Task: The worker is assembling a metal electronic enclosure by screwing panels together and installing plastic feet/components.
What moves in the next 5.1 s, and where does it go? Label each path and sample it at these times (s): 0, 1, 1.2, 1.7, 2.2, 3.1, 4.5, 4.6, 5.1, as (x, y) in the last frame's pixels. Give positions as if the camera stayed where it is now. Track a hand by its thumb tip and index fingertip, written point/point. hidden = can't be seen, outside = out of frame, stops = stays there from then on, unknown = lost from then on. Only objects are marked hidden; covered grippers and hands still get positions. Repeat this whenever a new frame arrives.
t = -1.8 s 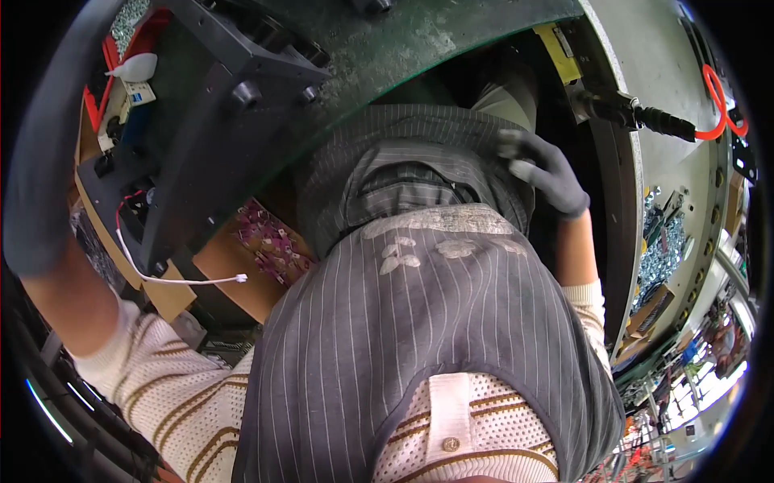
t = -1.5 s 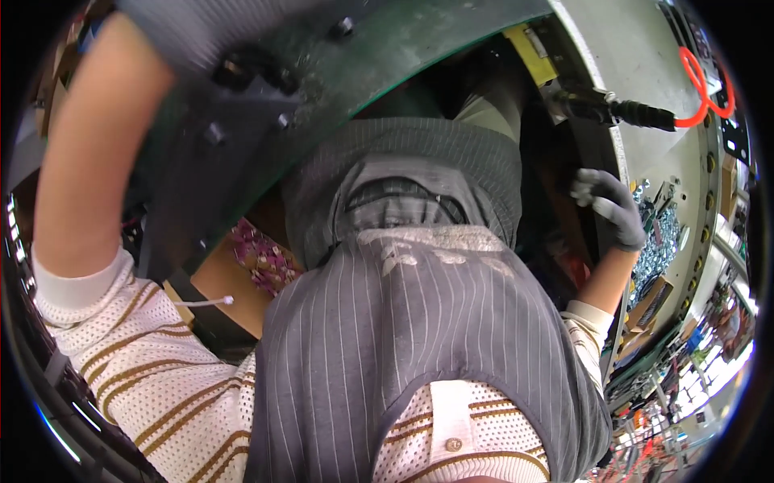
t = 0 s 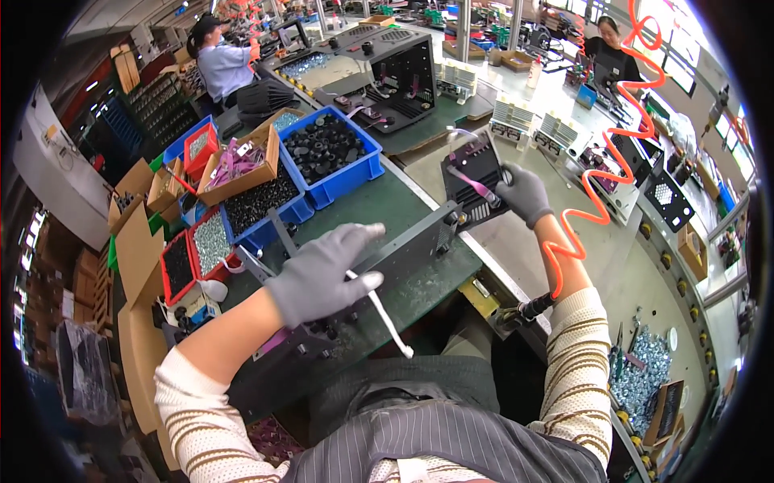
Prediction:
dark metal enclosure with white ribbon cable: (393, 260) (394, 276) (400, 274) (381, 272) stops
pneumatic screwdriver with orange coiled hose: (522, 314) (522, 314) (522, 314) (522, 314) (505, 320) (516, 322) (470, 355) (484, 346) (519, 357)
handful of small black screws: hidden hidden hidden hidden hidden (182, 272) hidden hidden (457, 293)
left hand: (373, 284)/(383, 243) (374, 297)/(358, 287) (372, 299)/(361, 286) (200, 232)/(202, 211) (179, 280)/(176, 270) (176, 265)/(182, 260) (438, 359)/(450, 361) (448, 328)/(451, 340) (452, 279)/(464, 293)
right hand: (500, 185)/(501, 171) (440, 206)/(431, 196) (435, 207)/(431, 201) (509, 280)/(506, 282) (524, 328)/(527, 311) (521, 328)/(514, 331) (469, 364)/(454, 356) (485, 364)/(470, 350) (516, 389)/(494, 365)

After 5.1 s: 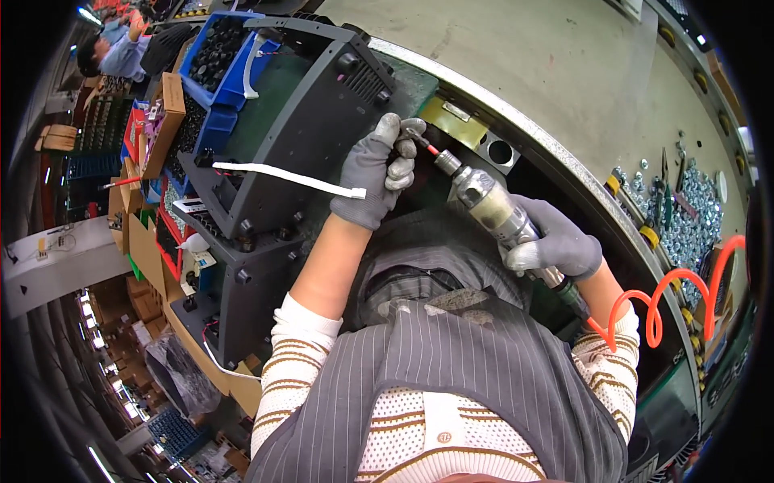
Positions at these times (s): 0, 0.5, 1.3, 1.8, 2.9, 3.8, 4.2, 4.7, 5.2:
dark metal enclosure with white ribbon cable: (302, 139) (302, 139) (295, 99) (295, 122) (291, 104) (301, 134) stops
pneumatic screwdriver with orange coiled hose: (502, 220) (499, 212) (462, 113) (416, 107) (451, 116) (454, 188) (455, 207) (449, 224) (464, 216)
handful of small black screws: (406, 132) (402, 144) hidden hidden hidden hidden hidden (364, 155) (373, 161)
left hand: (391, 116)/(417, 127) (399, 119)/(419, 133) (321, 65)/(322, 59) (327, 51)/(313, 78) (328, 44)/(314, 71) (368, 181)/(383, 174) (309, 157)/(313, 207) (342, 130)/(339, 189) (368, 146)/(367, 175)
right hand: (515, 264)/(488, 220) (508, 258)/(483, 223) (486, 167)/(474, 148) (483, 154)/(465, 131) (471, 130)/(472, 131) (433, 206)/(432, 189) (449, 243)/(449, 216) (474, 273)/(451, 219) (478, 268)/(460, 217)

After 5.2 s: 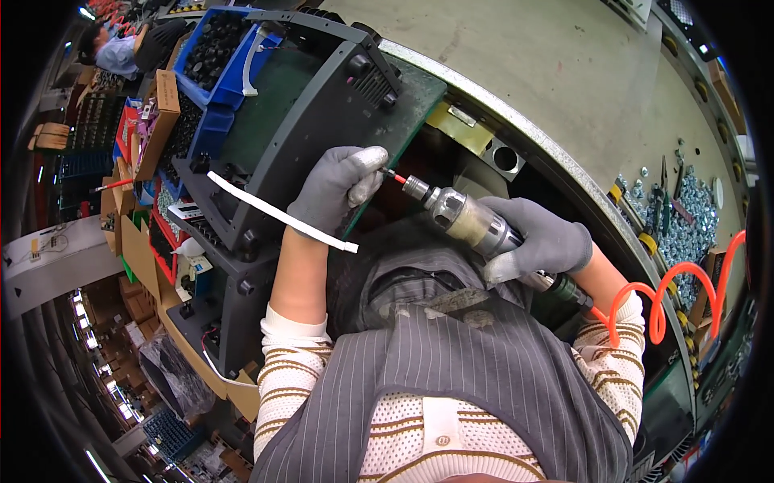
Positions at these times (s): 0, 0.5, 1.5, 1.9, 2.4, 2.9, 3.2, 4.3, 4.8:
pneumatic screwdriver with orange coiled hose: (484, 233) (491, 159) (480, 138) (496, 201) (480, 237) (471, 242) (466, 248) (468, 239) (479, 158)
handful of small black screws: (382, 169) hidden hidden hidden (388, 166) (371, 173) (370, 191) (365, 173) hidden
left hand: (377, 153)/(376, 183) (318, 68)/(315, 74) (324, 64)/(314, 80) (381, 171)/(401, 159) (370, 164)/(393, 152) (350, 159)/(384, 157) (365, 163)/(385, 170) (349, 153)/(377, 156) (314, 128)/(292, 89)
right hand: (489, 279)/(469, 226) (484, 180)/(478, 162) (470, 166)/(463, 136) (495, 237)/(480, 196) (488, 285)/(471, 230) (474, 286)/(454, 234) (470, 289)/(447, 242) (480, 281)/(451, 238) (472, 180)/(469, 164)

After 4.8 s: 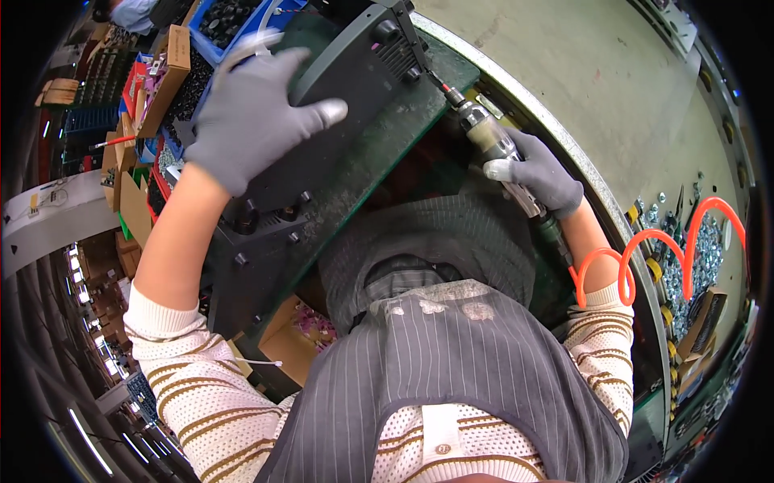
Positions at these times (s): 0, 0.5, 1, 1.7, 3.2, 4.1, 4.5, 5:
dark metal enclosure with fan and pink strap: (242, 278) (242, 278) (242, 278) (242, 278) (242, 278) (242, 278) (238, 261) (241, 258)
pneumatic screwdriver with orange coiled hose: (502, 151) (498, 140) (497, 134) (473, 178) (390, 302) (369, 300) (346, 304) (345, 298)
left hand: (332, 96)/(312, 52) (327, 126)/(313, 118) (335, 112)/(314, 110) (340, 253)/(370, 236) (282, 244)/(298, 234) (251, 291)/(253, 279) (231, 243)/(227, 253) (234, 241)/(230, 249)
right hand: (492, 173)/(489, 156) (490, 157)/(487, 133) (488, 161)/(482, 126) (461, 201)/(460, 175) (390, 342)/(382, 299) (365, 342)/(356, 292) (342, 334)/(338, 296) (334, 333)/(340, 288)

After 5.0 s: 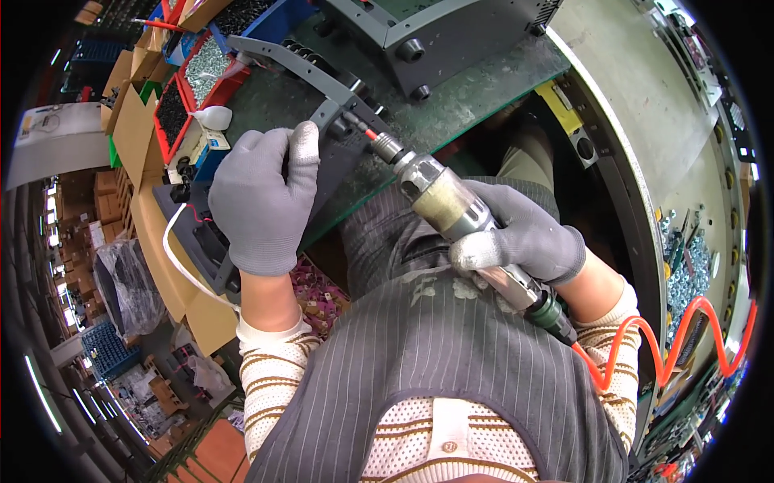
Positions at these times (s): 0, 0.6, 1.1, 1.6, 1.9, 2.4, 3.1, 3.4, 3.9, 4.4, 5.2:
dark metal enclosure with fan and pink strap: (308, 157) (289, 191) (289, 191) (289, 191) (289, 191) (289, 191) (303, 166) (292, 201) stops
pneumatic screwdriver with orange coiled hose: (462, 220) (501, 228) (498, 231) (486, 236) (480, 234) (479, 212) (465, 206) (467, 201) (500, 214) (484, 224) (477, 205)
handful of small black screws: hidden hidden (394, 156) (383, 170) (377, 166) hidden hidden hidden hidden (386, 151) hidden
left hand: (314, 129)/(294, 143) (388, 171)/(415, 162) (369, 155)/(386, 146) (369, 155)/(398, 161) (368, 151)/(392, 153) (338, 149)/(290, 121) (327, 176)/(301, 158) (324, 158)/(293, 152) (398, 172)/(420, 167) (366, 141)/(396, 138) (359, 186)/(335, 161)
right hand: (457, 256)/(437, 216) (511, 271)/(477, 215) (508, 277)/(473, 228) (498, 277)/(458, 233) (485, 281)/(453, 228) (477, 246)/(454, 203) (459, 230)/(444, 201) (463, 230)/(446, 195) (505, 250)/(486, 210) (485, 268)/(469, 223) (467, 230)/(453, 194)

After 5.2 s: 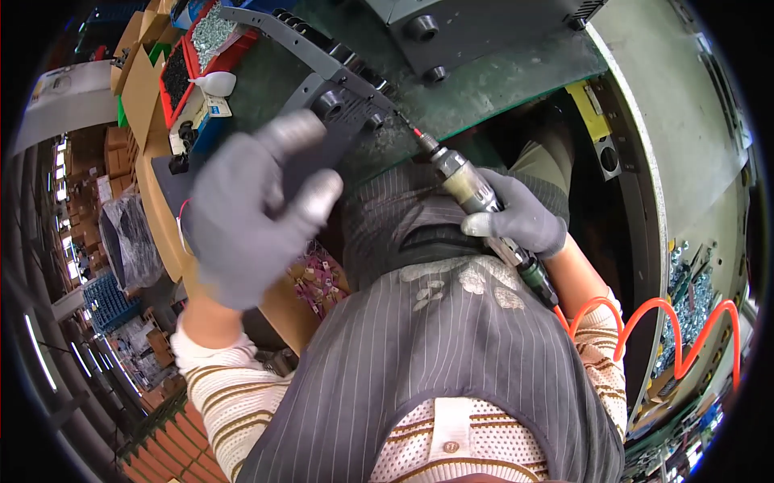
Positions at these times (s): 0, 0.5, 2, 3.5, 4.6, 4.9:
dark metal enclosure with white ribbon cable: (490, 27) (490, 27) (490, 27) (549, 5) outside outside
dark metal enclosure with fan and pink strap: (308, 133) (295, 148) (282, 172) stops
pneumatic screwdriver with orange coiled hose: (481, 203) (468, 202) (496, 204) (636, 252) (642, 165) (642, 165)
left hand: (348, 178)/(325, 148) (299, 172)/(299, 156) (151, 86)/(172, 92) outside (136, 96)/(122, 84) (185, 206)/(202, 199)
right hand: (467, 230)/(458, 186) (458, 219)/(446, 188) (495, 235)/(489, 185) (636, 227)/(616, 222) (676, 216)/(693, 212) (676, 184)/(695, 183)

